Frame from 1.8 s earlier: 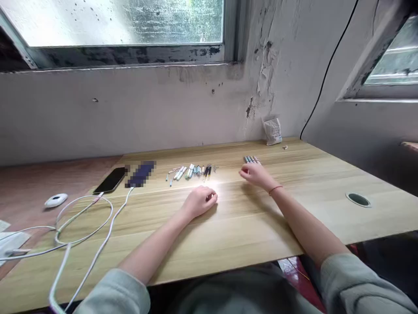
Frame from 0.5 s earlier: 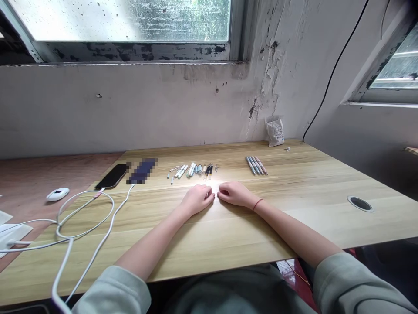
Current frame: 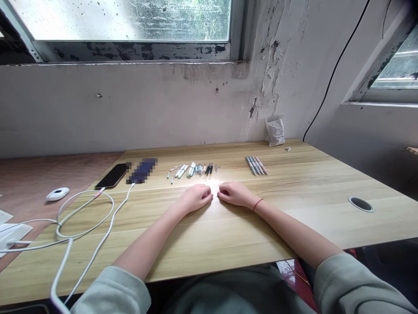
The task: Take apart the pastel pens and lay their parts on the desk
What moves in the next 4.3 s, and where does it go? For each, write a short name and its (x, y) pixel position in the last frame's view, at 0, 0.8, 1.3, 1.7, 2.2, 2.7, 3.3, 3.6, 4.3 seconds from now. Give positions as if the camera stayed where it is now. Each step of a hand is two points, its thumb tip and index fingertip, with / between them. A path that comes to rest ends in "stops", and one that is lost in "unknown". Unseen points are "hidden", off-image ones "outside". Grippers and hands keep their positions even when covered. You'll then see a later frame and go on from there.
small pastel green clicker piece: (168, 176) (168, 172) (168, 170) (213, 183) (213, 185) (213, 187) (213, 187) (216, 182) (220, 177)
small white clicker piece: (172, 178) (172, 178) (172, 178) (172, 178) hidden hidden hidden (167, 170) (217, 182)
left hand: (213, 196)/(209, 199) (170, 177)/(172, 176) (168, 172)/(168, 171) (216, 188)/(217, 183) (172, 175)/(172, 169) (174, 177)/(176, 175) (173, 177)/(173, 178) (171, 170)/(172, 172) (218, 187)/(218, 186)
right hand: (219, 194)/(226, 199) (219, 194)/(226, 199) (219, 194)/(226, 199) (215, 191)/(211, 188) (217, 189)/(211, 188) (216, 191)/(212, 189) (217, 191)/(211, 190) (219, 187)/(214, 183) (221, 179)/(220, 177)

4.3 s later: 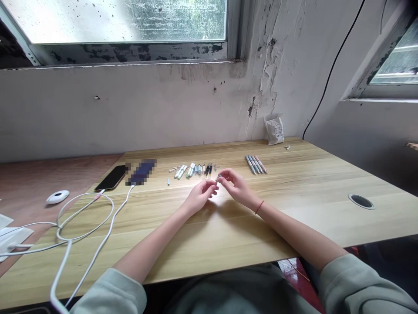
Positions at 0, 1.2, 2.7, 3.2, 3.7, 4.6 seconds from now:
white pen barrel: (182, 172) (182, 172) hidden (220, 183) (218, 187) (191, 167)
small pastel green clicker piece: (219, 177) (215, 184) (225, 171) (225, 171) hidden hidden
left hand: (217, 187)/(217, 186) (216, 189)/(215, 190) (195, 179)/(197, 176) (221, 192)/(223, 190) (220, 192)/(223, 189) (195, 172)/(194, 170)
right hand: (220, 179)/(219, 177) (216, 183)/(215, 180) (224, 174)/(226, 168) (224, 176)/(223, 169) (223, 179)/(219, 176) (214, 184)/(208, 184)

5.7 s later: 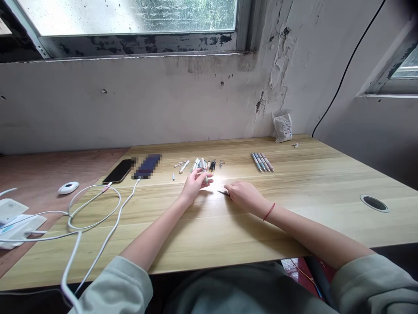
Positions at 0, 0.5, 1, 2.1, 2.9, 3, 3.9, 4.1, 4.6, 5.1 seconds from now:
white pen barrel: (204, 170) (207, 178) (219, 180) (212, 175) (216, 181) (218, 184) (219, 186) (220, 186) (220, 181) (212, 177)
black ink refill: (223, 193) (222, 201) (236, 148) (211, 159) (221, 164) (224, 168) (227, 171) (226, 172) (224, 165) (208, 156)
small metal spring: (221, 164) (221, 164) (221, 164) hidden (231, 163) (232, 162) (229, 166) (228, 168) (225, 158) (208, 151)
left hand: (206, 172)/(206, 170) (209, 175)/(210, 174) (221, 187)/(221, 185) (214, 179)/(212, 169) (218, 181)/(219, 176) (221, 184)/(222, 179) (223, 185)/(225, 180) (223, 186)/(224, 180) (222, 183)/(222, 181) (213, 176)/(215, 175)
right hand: (233, 192)/(230, 196) (231, 197)/(230, 202) (238, 152)/(236, 147) (227, 168)/(219, 168) (233, 163)/(230, 161) (236, 159)/(234, 155) (233, 164)/(231, 161) (231, 166)/(229, 162) (221, 181)/(218, 182) (223, 164)/(218, 163)

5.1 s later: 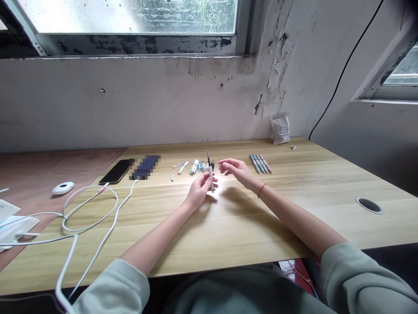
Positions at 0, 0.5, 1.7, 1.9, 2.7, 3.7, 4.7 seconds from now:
white pen barrel: (211, 178) (195, 173) (214, 178) (215, 179) (219, 181) stops
pastel green pen grip section: (200, 167) hidden (242, 158) (240, 161) (231, 175) stops
black ink refill: (208, 157) (189, 157) (222, 170) (224, 171) hidden hidden hidden
small metal spring: (208, 152) (188, 153) (225, 166) (227, 168) hidden hidden hidden
left hand: (213, 177)/(215, 176) (196, 172)/(199, 172) (212, 181)/(216, 182) (213, 183)/(218, 183) (217, 186)/(221, 183) (214, 184)/(218, 178) (214, 184)/(219, 179)
right hand: (223, 165)/(217, 164) (205, 172)/(199, 161) (247, 159)/(243, 159) (248, 160)/(244, 161) (236, 174)/(231, 173) (236, 176)/(239, 182) (233, 181)/(231, 177)

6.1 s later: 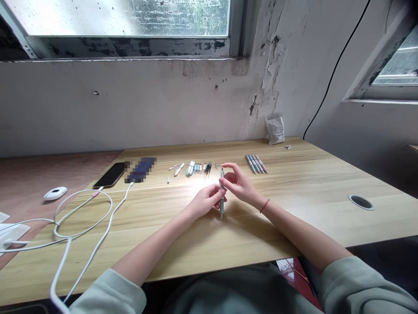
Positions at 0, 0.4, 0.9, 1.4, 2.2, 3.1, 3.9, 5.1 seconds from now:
white pen barrel: (222, 181) (226, 183) (226, 186) (227, 186) (227, 186) (206, 177) (274, 161) (266, 165)
pastel green pen grip section: (222, 208) (223, 203) (225, 206) (225, 206) (226, 205) (197, 167) (269, 154) (261, 157)
left hand: (226, 191)/(227, 196) (229, 195)/(232, 196) (230, 197)/(233, 197) (229, 197)/(232, 199) (230, 198)/(232, 199) (215, 181)/(214, 182) (224, 198)/(227, 199) (213, 191)/(220, 184)
right hand: (221, 180)/(221, 169) (227, 174)/(230, 168) (226, 175)/(229, 170) (226, 175)/(231, 171) (226, 176)/(229, 170) (216, 191)/(215, 188) (275, 164)/(274, 167) (231, 180)/(232, 183)

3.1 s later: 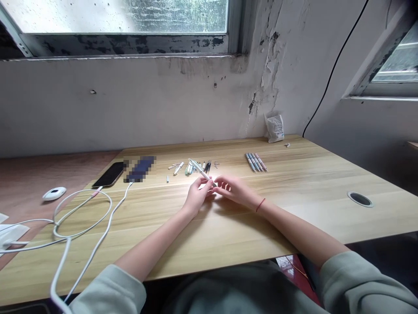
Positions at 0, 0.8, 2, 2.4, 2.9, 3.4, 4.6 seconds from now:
white pen barrel: (204, 175) (273, 159) (265, 163) stops
pastel green pen grip section: (195, 166) (268, 152) (260, 156) stops
small pale pink clicker piece: (170, 167) (170, 167) (170, 167) (170, 167) (170, 167) hidden (189, 163)
left hand: (214, 180)/(214, 180) (223, 197)/(226, 197) (212, 190)/(219, 182) (213, 194)/(220, 193) (211, 188)/(218, 189) (168, 164)/(169, 163) (191, 169)/(189, 163)
right hand: (216, 189)/(214, 187) (274, 162)/(274, 165) (230, 178)/(231, 182) (220, 188)/(223, 191) (221, 188)/(222, 191) (221, 187)/(221, 190) (220, 183)/(218, 185)

